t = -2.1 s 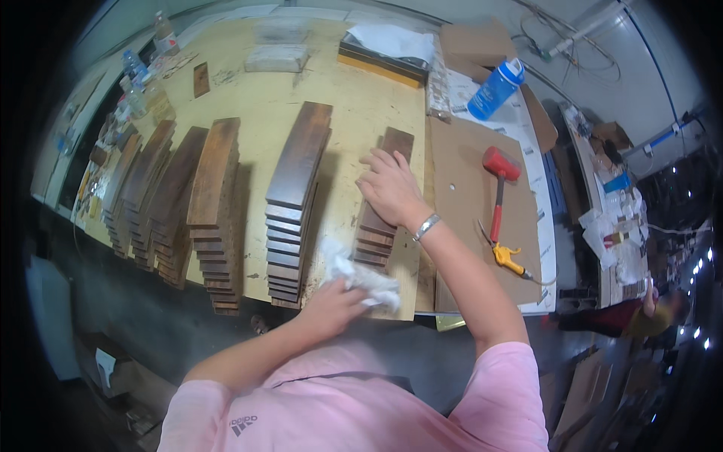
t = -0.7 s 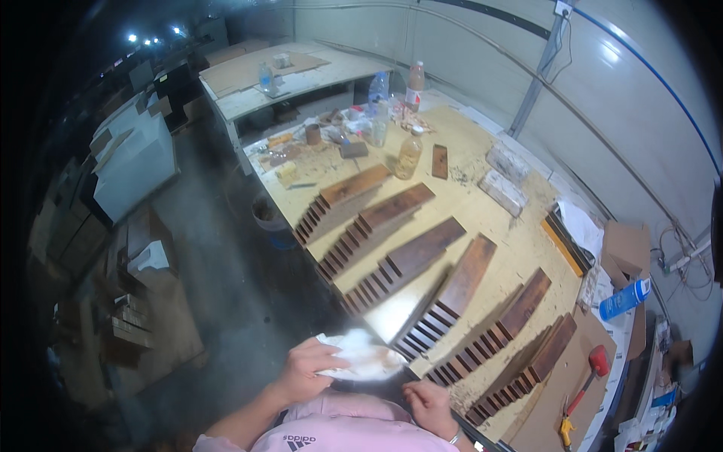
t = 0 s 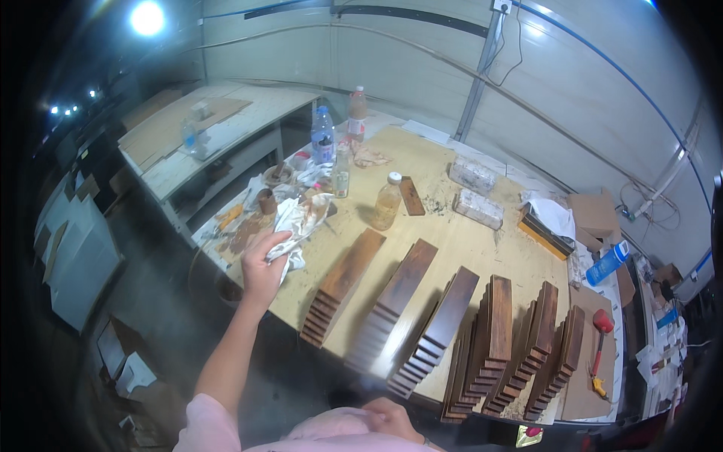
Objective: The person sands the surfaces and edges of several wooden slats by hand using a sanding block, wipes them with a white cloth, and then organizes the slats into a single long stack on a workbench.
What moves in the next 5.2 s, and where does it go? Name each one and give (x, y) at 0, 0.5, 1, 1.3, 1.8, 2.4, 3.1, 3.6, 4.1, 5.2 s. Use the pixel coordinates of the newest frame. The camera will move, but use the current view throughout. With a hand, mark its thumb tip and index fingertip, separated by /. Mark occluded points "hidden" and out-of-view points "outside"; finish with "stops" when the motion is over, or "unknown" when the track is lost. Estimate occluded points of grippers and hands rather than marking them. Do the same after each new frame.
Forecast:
stained white cloth: (296, 224) (326, 208) stops
white-capped bottle of amber liquid: (387, 203) (387, 203) (383, 200) (360, 189) stops
stack of brown wooden slats: (342, 282) (342, 282) (342, 282) (342, 282) (353, 270) (349, 256) (359, 267) (357, 276) (355, 276) (411, 244)
left hand: (285, 256)/(287, 237) (365, 231)/(358, 206) (384, 222)/(379, 205) (358, 209)/(354, 194) (322, 289)/(326, 289) (332, 274)/(337, 284) (329, 279)/(325, 290) (325, 288)/(320, 278) (328, 280)/(328, 283) (388, 268)/(404, 233)
right hand: (369, 412)/(363, 406) (330, 375)/(329, 374) (321, 366)/(324, 366) (319, 354)/(320, 358) (320, 311)/(354, 318) (333, 287)/(339, 285) (346, 304)/(345, 302) (347, 308)/(344, 304) (344, 314)/(344, 308) (333, 277)/(326, 278)

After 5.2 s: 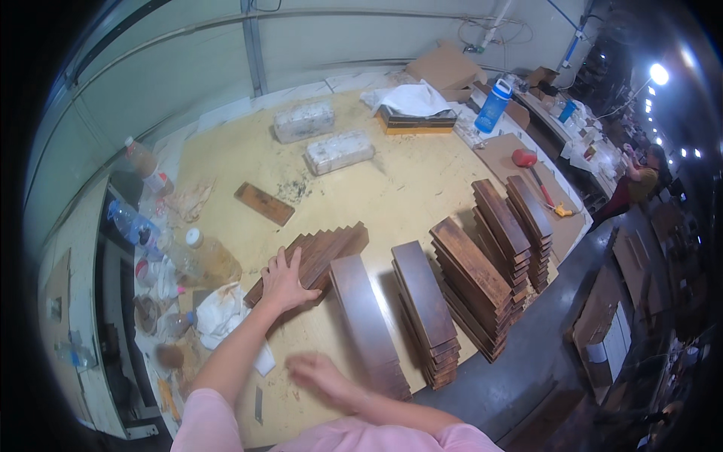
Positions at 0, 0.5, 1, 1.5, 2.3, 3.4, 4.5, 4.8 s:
stack of brown wooden slats: (314, 258) (364, 202) (364, 187) (361, 189) (361, 189) (361, 189) (364, 186) (362, 193)
stack of dark brown wooden slats: (366, 322) (366, 322) (366, 322) (363, 321) (333, 326) (340, 302) (339, 306) (330, 305)
left hand: (317, 296)/(296, 249) (356, 226)/(357, 187) (359, 210)/(359, 188) (327, 326)/(331, 321) (307, 333)/(317, 339) (332, 291)/(323, 261) (359, 204)/(351, 184) (316, 189)/(309, 180)
right hand: (291, 362)/(287, 365) (404, 400)/(404, 378) (380, 387)/(392, 354) (375, 361)/(375, 343) (339, 355)/(330, 343) (339, 342)/(333, 321) (332, 332)/(308, 298) (331, 334)/(308, 300)

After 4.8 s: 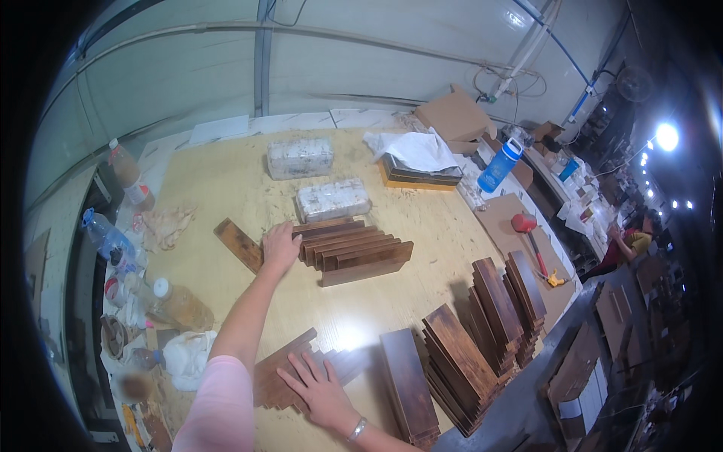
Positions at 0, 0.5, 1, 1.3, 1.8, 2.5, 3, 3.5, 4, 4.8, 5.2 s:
stack of brown wooden slats: (350, 251) (358, 251) (352, 255) (361, 261) (353, 260) (353, 256) (352, 259) (312, 293) (299, 289) stops
stack of dark brown wooden slats: (305, 373) (303, 372) (303, 372) (303, 372) (303, 372) (303, 372) (303, 372) (303, 372) (303, 372) (306, 370) (320, 361)
single short wooden slat: (239, 245) (239, 245) (239, 245) (239, 245) (246, 249) (218, 238) stops
white wrapped brick: (332, 200) (332, 200) (332, 200) (332, 200) (332, 200) (332, 200) (334, 203) (295, 239) (280, 242) stops
left hand: (301, 238)/(295, 226) (313, 240)/(307, 235) (309, 249)/(300, 228) (323, 261)/(322, 242) (250, 255)/(259, 243) (272, 230)/(273, 207) (323, 227)/(322, 193) (278, 268)/(281, 228) (247, 268)/(235, 264) (284, 368)/(267, 334) (302, 365)/(292, 329)
right hand: (304, 399)/(282, 366) (359, 364)/(344, 317) (343, 269)/(327, 230) (354, 280)/(328, 236) (354, 281)/(327, 244) (352, 282)/(328, 244) (343, 292)/(324, 246) (299, 326)/(279, 276) (277, 318)/(272, 266) (324, 329)/(320, 283) (322, 385)/(305, 355)

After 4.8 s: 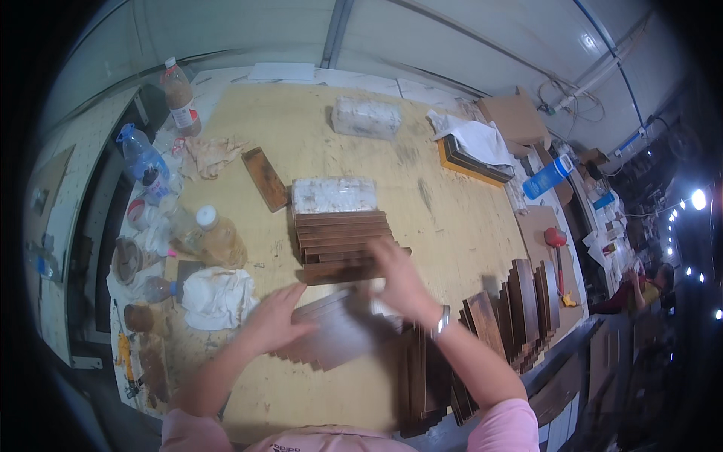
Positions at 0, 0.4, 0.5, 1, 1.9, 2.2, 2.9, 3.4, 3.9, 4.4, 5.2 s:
stack of dark brown wooden slats: (336, 327) (349, 320) (349, 314) (345, 308) (345, 308) (345, 308) (345, 308) (344, 297) (342, 296) (344, 296) (345, 306)
stack of dark brown wooden slats: (425, 379) (425, 379) (425, 379) (432, 371) (394, 397) (375, 378) (357, 371) stops
left hand: (311, 321)/(301, 283) (328, 321)/(327, 283) (333, 311)/(336, 275) (389, 388)/(393, 387) (364, 401)/(352, 367) (350, 379)/(342, 346) (289, 353)/(266, 330) (282, 288)/(271, 277) (291, 243)/(282, 231) (302, 229)/(292, 216) (290, 303)/(284, 287)
right hand: (363, 289)/(372, 244) (343, 345)/(336, 311) (350, 339)/(345, 306) (425, 387)/(423, 373) (372, 411)/(355, 395) (335, 395)/(313, 395) (383, 386)/(379, 385) (388, 256)/(400, 241) (385, 228)/(388, 219) (374, 225)/(377, 213) (382, 308)/(388, 286)

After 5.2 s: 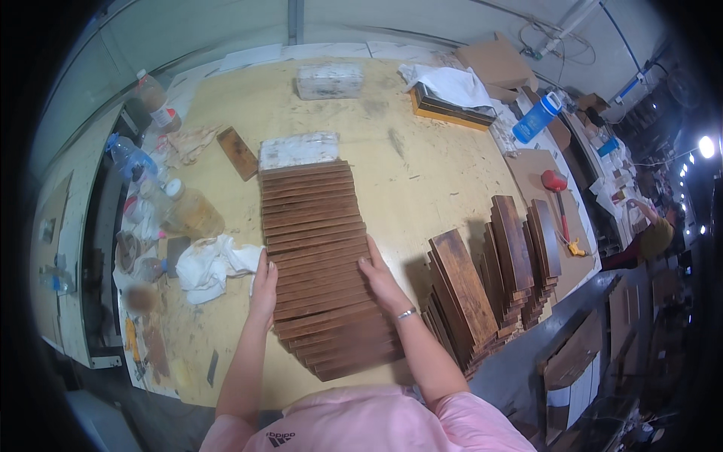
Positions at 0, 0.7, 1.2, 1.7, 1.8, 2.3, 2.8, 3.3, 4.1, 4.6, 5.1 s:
left hand: (269, 264)/(265, 251) (261, 323)/(253, 303) (286, 329)/(272, 309) (281, 307)/(275, 289) (275, 295)/(270, 280) (277, 252)/(268, 237) (275, 246)/(270, 235) (274, 238)/(274, 234) outside/(410, 444) outside/(469, 445) outside
right hand: (358, 260)/(367, 239) (389, 344)/(399, 302) (367, 344)/(390, 298) (359, 283)/(377, 252) (362, 266)/(378, 240) (353, 226)/(364, 208) (308, 236)/(320, 200) (311, 235)/(322, 199) (310, 225)/(321, 190) (311, 219)/(322, 186) (323, 266)/(327, 234)

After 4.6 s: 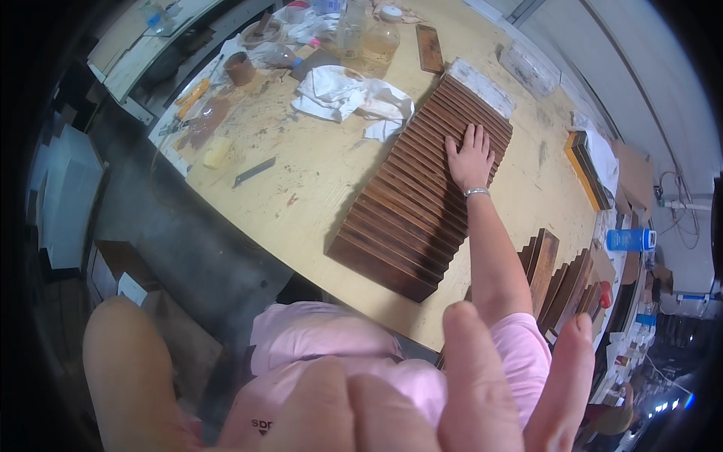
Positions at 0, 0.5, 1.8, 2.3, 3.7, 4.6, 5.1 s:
small yellow sanding block: (217, 151) (217, 151) (217, 151) (217, 151) (400, 225) (461, 245) (445, 245)
left hand: (499, 414)/(517, 404) (437, 450)/(452, 442) (350, 144)/(356, 136) (227, 140)/(228, 134) (383, 223)/(411, 225) (441, 244)/(464, 245) (422, 240)/(446, 235)
right hand: (446, 138)/(471, 124) (428, 178)/(451, 158) (432, 187)/(454, 164) (437, 193)/(457, 167) (383, 272)/(438, 253) stops

